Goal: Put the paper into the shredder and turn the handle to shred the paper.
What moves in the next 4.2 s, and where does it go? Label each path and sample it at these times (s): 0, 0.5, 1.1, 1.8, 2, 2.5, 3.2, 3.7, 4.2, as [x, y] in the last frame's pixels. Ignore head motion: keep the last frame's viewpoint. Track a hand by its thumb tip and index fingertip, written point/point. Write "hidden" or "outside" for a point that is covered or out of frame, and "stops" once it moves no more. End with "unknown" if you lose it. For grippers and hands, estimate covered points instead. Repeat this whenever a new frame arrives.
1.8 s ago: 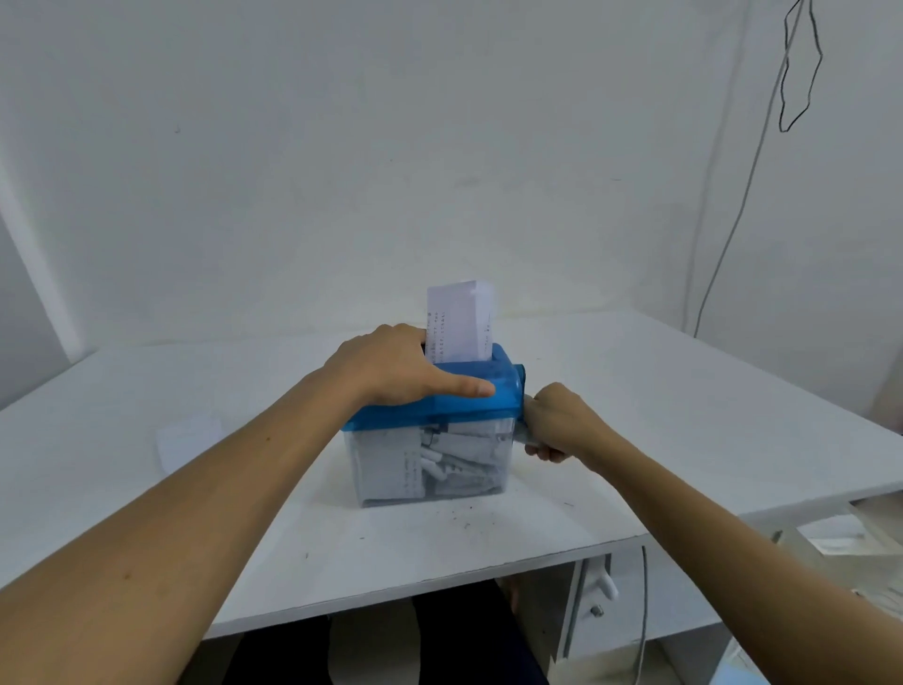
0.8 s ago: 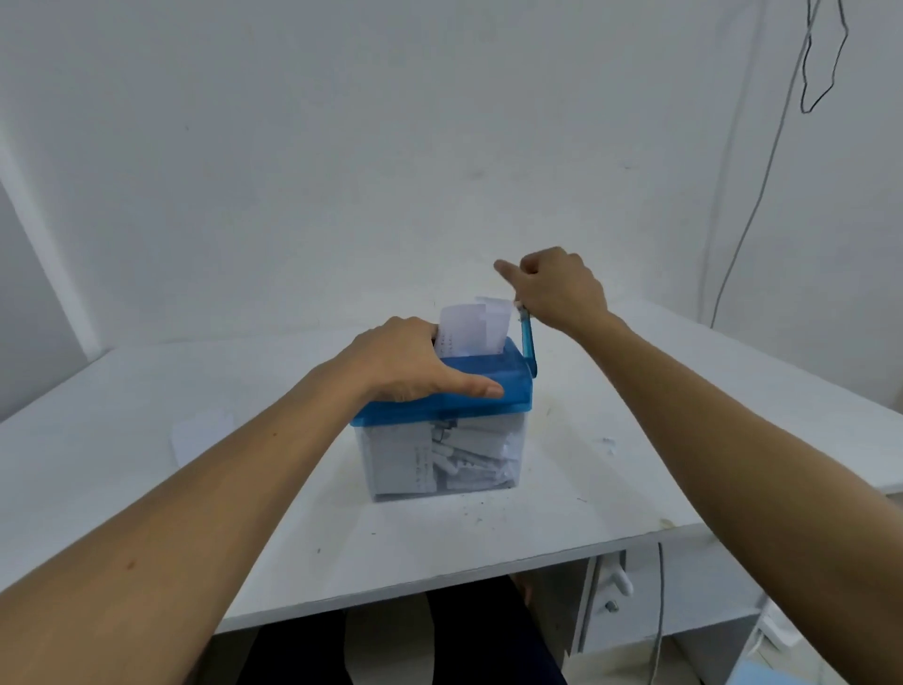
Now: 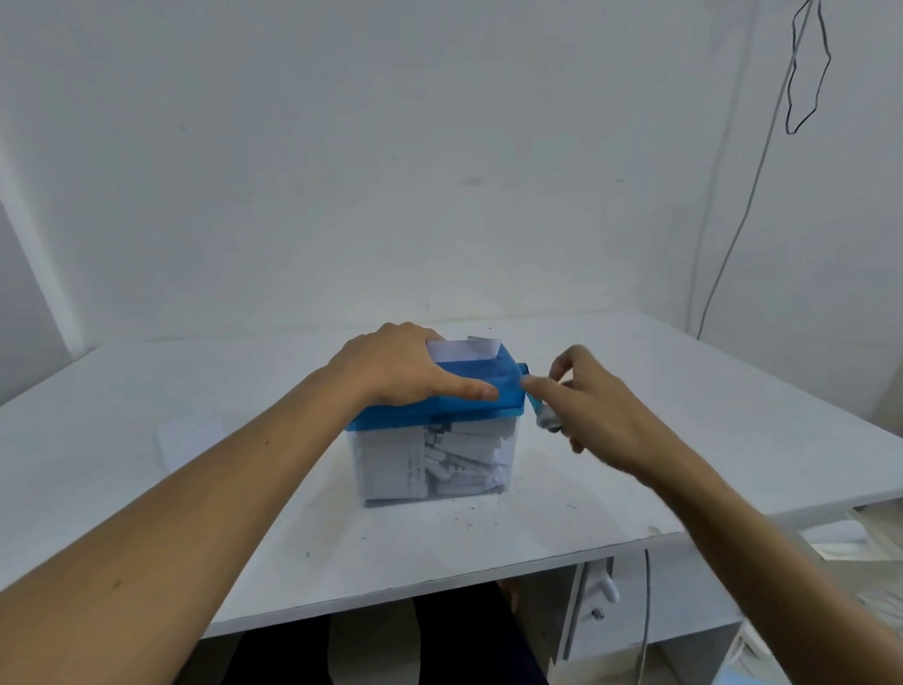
blue shredder crank handle: [536, 401] [517, 347] [523, 390] [518, 341] [509, 347] [521, 377] stops
plain white paper strip: [190, 439] [190, 439] [190, 439] [190, 439] [190, 439] [190, 439] [190, 439] [190, 439] [195, 471]
left hand: [502, 388]/[467, 369] [493, 388]/[452, 353] [495, 384]/[451, 353] [490, 384]/[448, 349] [490, 384]/[449, 351] [493, 358]/[447, 363] [151, 352]/[181, 323] [144, 469]/[135, 426] [184, 475]/[170, 437]
right hand: [523, 377]/[543, 379] [497, 303]/[512, 307] [516, 404]/[518, 424] [515, 306]/[530, 338] [499, 311]/[517, 329] [493, 326]/[485, 330] [235, 325]/[232, 330] [171, 490]/[246, 444] [229, 461]/[245, 432]

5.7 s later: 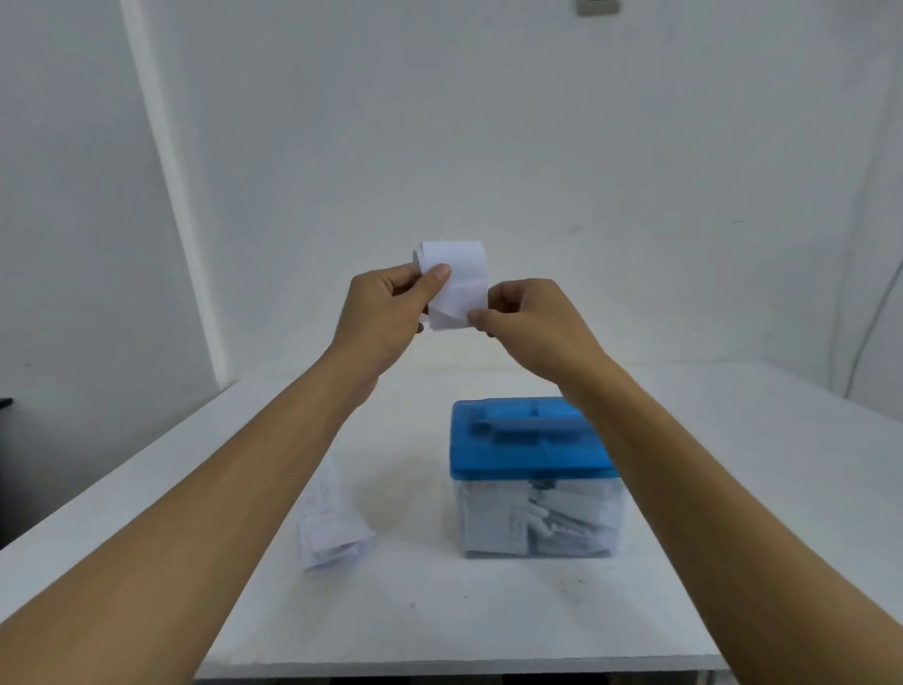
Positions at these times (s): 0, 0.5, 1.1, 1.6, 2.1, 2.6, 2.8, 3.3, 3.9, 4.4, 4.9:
blue shredder crank handle: [639, 443] [639, 443] [639, 443] [639, 443] [639, 443] [637, 449] [636, 447] [651, 448] [636, 430] [647, 474] [647, 415]
plain white paper strip: [454, 284] [576, 362] [573, 382] [575, 388] stops
left hand: [438, 264]/[446, 270] [564, 367]/[559, 350] [554, 393]/[562, 377] [562, 402]/[553, 402] [563, 404]/[555, 405] [563, 407]/[557, 402] [598, 429]/[560, 392] [605, 436]/[564, 408] [610, 435]/[571, 392] [620, 440]/[572, 402] [617, 445]/[571, 399]
right hand: [477, 312]/[486, 326] [582, 377]/[589, 389] [580, 393]/[584, 390] [583, 388]/[590, 390] [613, 491]/[607, 410] [607, 493]/[619, 444] [629, 490]/[629, 444] [681, 505]/[684, 467] [593, 387]/[613, 411] [647, 459]/[655, 503] [634, 359]/[660, 393]

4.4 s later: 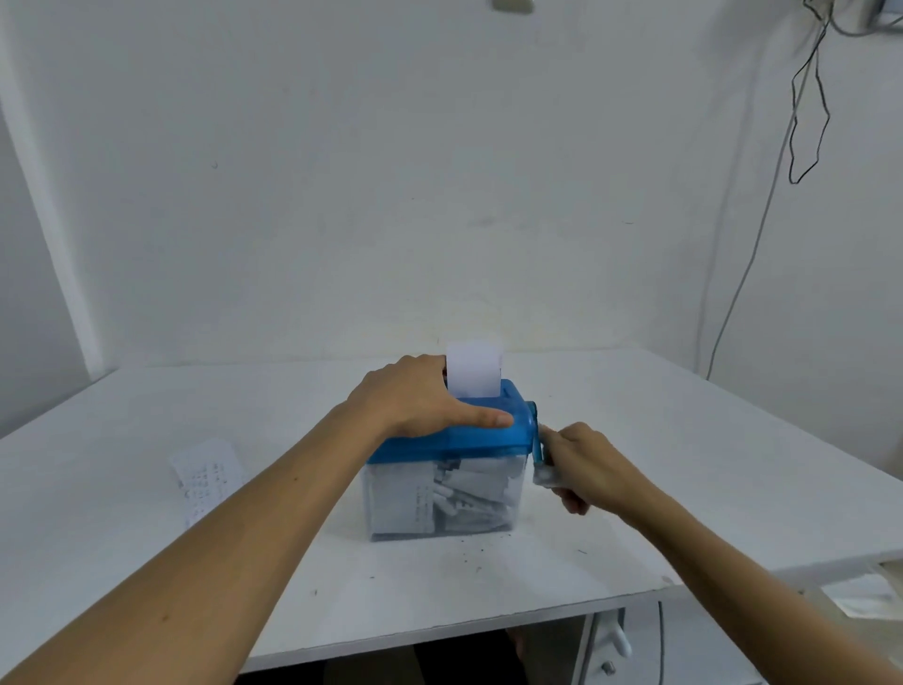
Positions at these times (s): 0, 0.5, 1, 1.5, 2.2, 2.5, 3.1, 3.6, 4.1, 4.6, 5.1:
blue shredder crank handle: [538, 446] [538, 392] [532, 412] [537, 450] [535, 402] [542, 434] [549, 408] [542, 418] [543, 449] [537, 389] [539, 435]
left hand: [515, 416]/[477, 383] [512, 421]/[476, 380] [512, 416]/[474, 385] [517, 421]/[474, 388] [518, 426]/[471, 400] [522, 423]/[470, 400] [519, 423]/[477, 387] stops
right hand: [541, 433]/[547, 472] [532, 342]/[553, 373] [503, 387]/[516, 409] [534, 465]/[536, 486] [503, 341]/[526, 371] [529, 440]/[535, 454] [530, 362]/[582, 386] [501, 392]/[520, 406] [540, 464]/[550, 493] [516, 348]/[542, 374] [532, 452]/[535, 464]

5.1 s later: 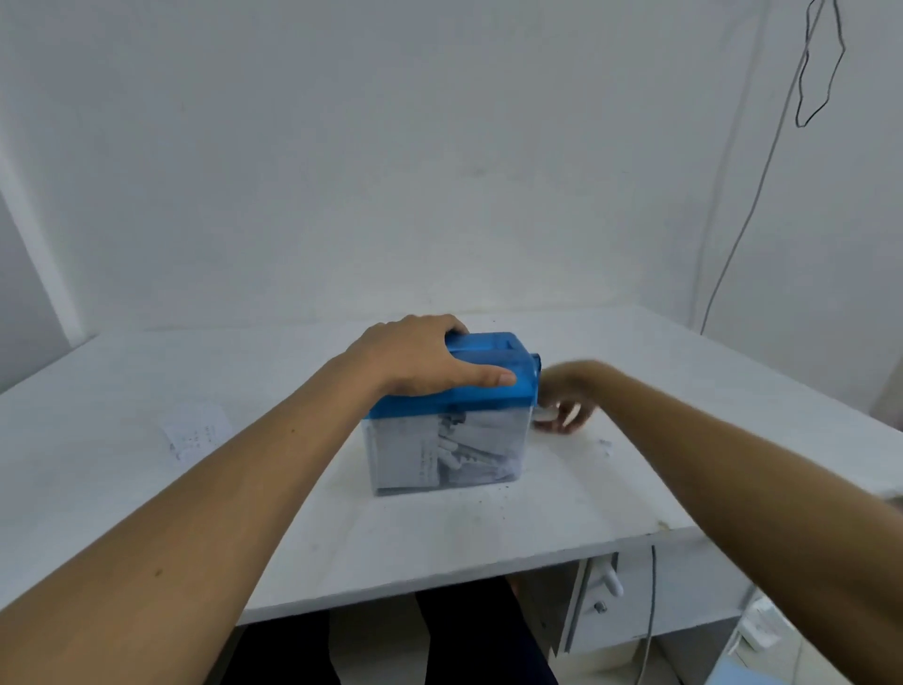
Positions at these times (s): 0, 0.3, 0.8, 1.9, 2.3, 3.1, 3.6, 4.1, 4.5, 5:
handwritten white paper strip: [196, 432] [196, 432] [196, 432] [149, 449] [124, 420] [30, 287] [245, 139] [469, 226] [489, 297] [483, 302]
left hand: [513, 377]/[470, 345] [516, 375]/[470, 344] [288, 309]/[329, 272] [186, 460]/[171, 421] [181, 464]/[187, 438] [112, 290]/[161, 316] [300, 202]/[324, 187] [466, 305]/[471, 288] [467, 334]/[460, 336] [467, 336]/[462, 336]
right hand: [529, 407]/[532, 419] [512, 335]/[516, 343] [402, 302]/[415, 305] [226, 454]/[256, 417] [235, 430]/[245, 435] [198, 304]/[199, 279] [339, 239]/[336, 229] [479, 290]/[477, 303] [487, 323]/[490, 331] [559, 377]/[528, 339]

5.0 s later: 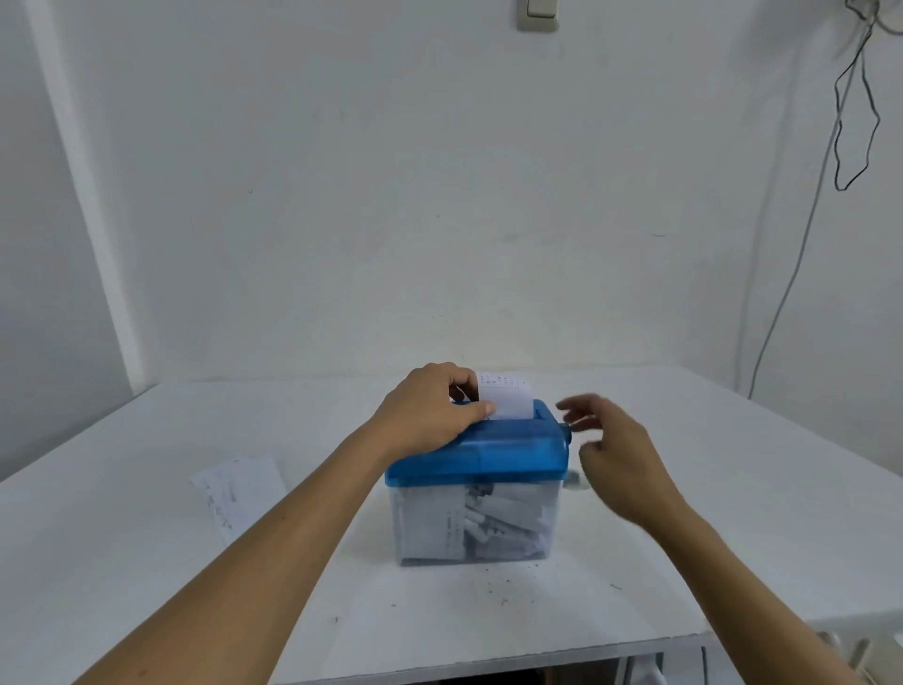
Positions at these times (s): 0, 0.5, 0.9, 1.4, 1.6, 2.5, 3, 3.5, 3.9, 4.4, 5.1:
blue shredder crank handle: [569, 459] [566, 450] [567, 451] [575, 432] [566, 411] [577, 466] [572, 414] [567, 447] [576, 474] [574, 411] [580, 474]
left hand: [495, 404]/[491, 404] [497, 405]/[490, 403] [521, 415]/[491, 393] [532, 442]/[493, 417] [533, 441]/[497, 409] [536, 445]/[491, 425] [539, 447]/[502, 410] [544, 438]/[491, 408] [542, 437]/[492, 401] [545, 445]/[491, 413] [542, 441]/[476, 422]
right hand: [591, 447]/[557, 407] [539, 493]/[551, 457] [571, 498]/[567, 478] [592, 453]/[611, 440] [547, 387]/[568, 391] [561, 461]/[582, 497] [556, 352]/[573, 396] [553, 447]/[557, 460] [574, 477]/[584, 511] [544, 357]/[574, 393] [585, 446]/[585, 507]

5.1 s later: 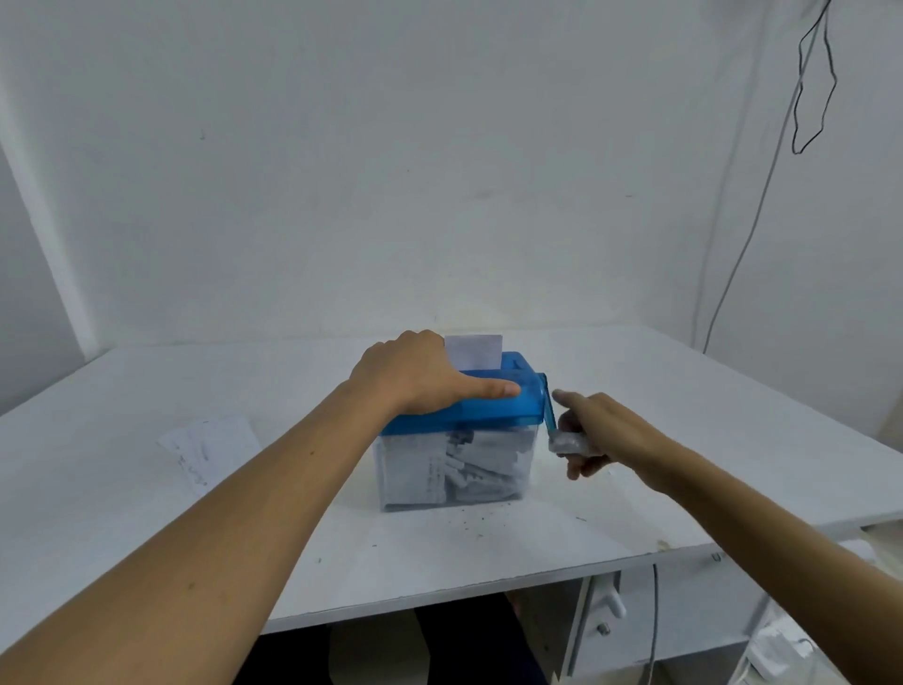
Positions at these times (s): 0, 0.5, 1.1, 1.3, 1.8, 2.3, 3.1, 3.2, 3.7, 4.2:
blue shredder crank handle: [550, 417] [539, 355] [543, 407] [552, 417] [534, 358] [462, 387] [462, 387] [462, 387] [462, 387] hidden
left hand: [515, 387]/[451, 373] [518, 387]/[471, 358] [521, 380]/[467, 360] [521, 384]/[467, 360] [513, 384]/[466, 355] [511, 382]/[465, 356] [336, 319]/[337, 289] [228, 304]/[262, 282] [138, 466]/[150, 422] [198, 481]/[188, 458]
right hand: [554, 394]/[554, 450] [510, 298]/[531, 325] [533, 435]/[541, 448] [546, 411]/[555, 445] [509, 319]/[530, 340] [520, 356]/[524, 362] [363, 307]/[351, 309] [324, 311]/[315, 315] [207, 477]/[198, 458] [230, 483]/[237, 429]

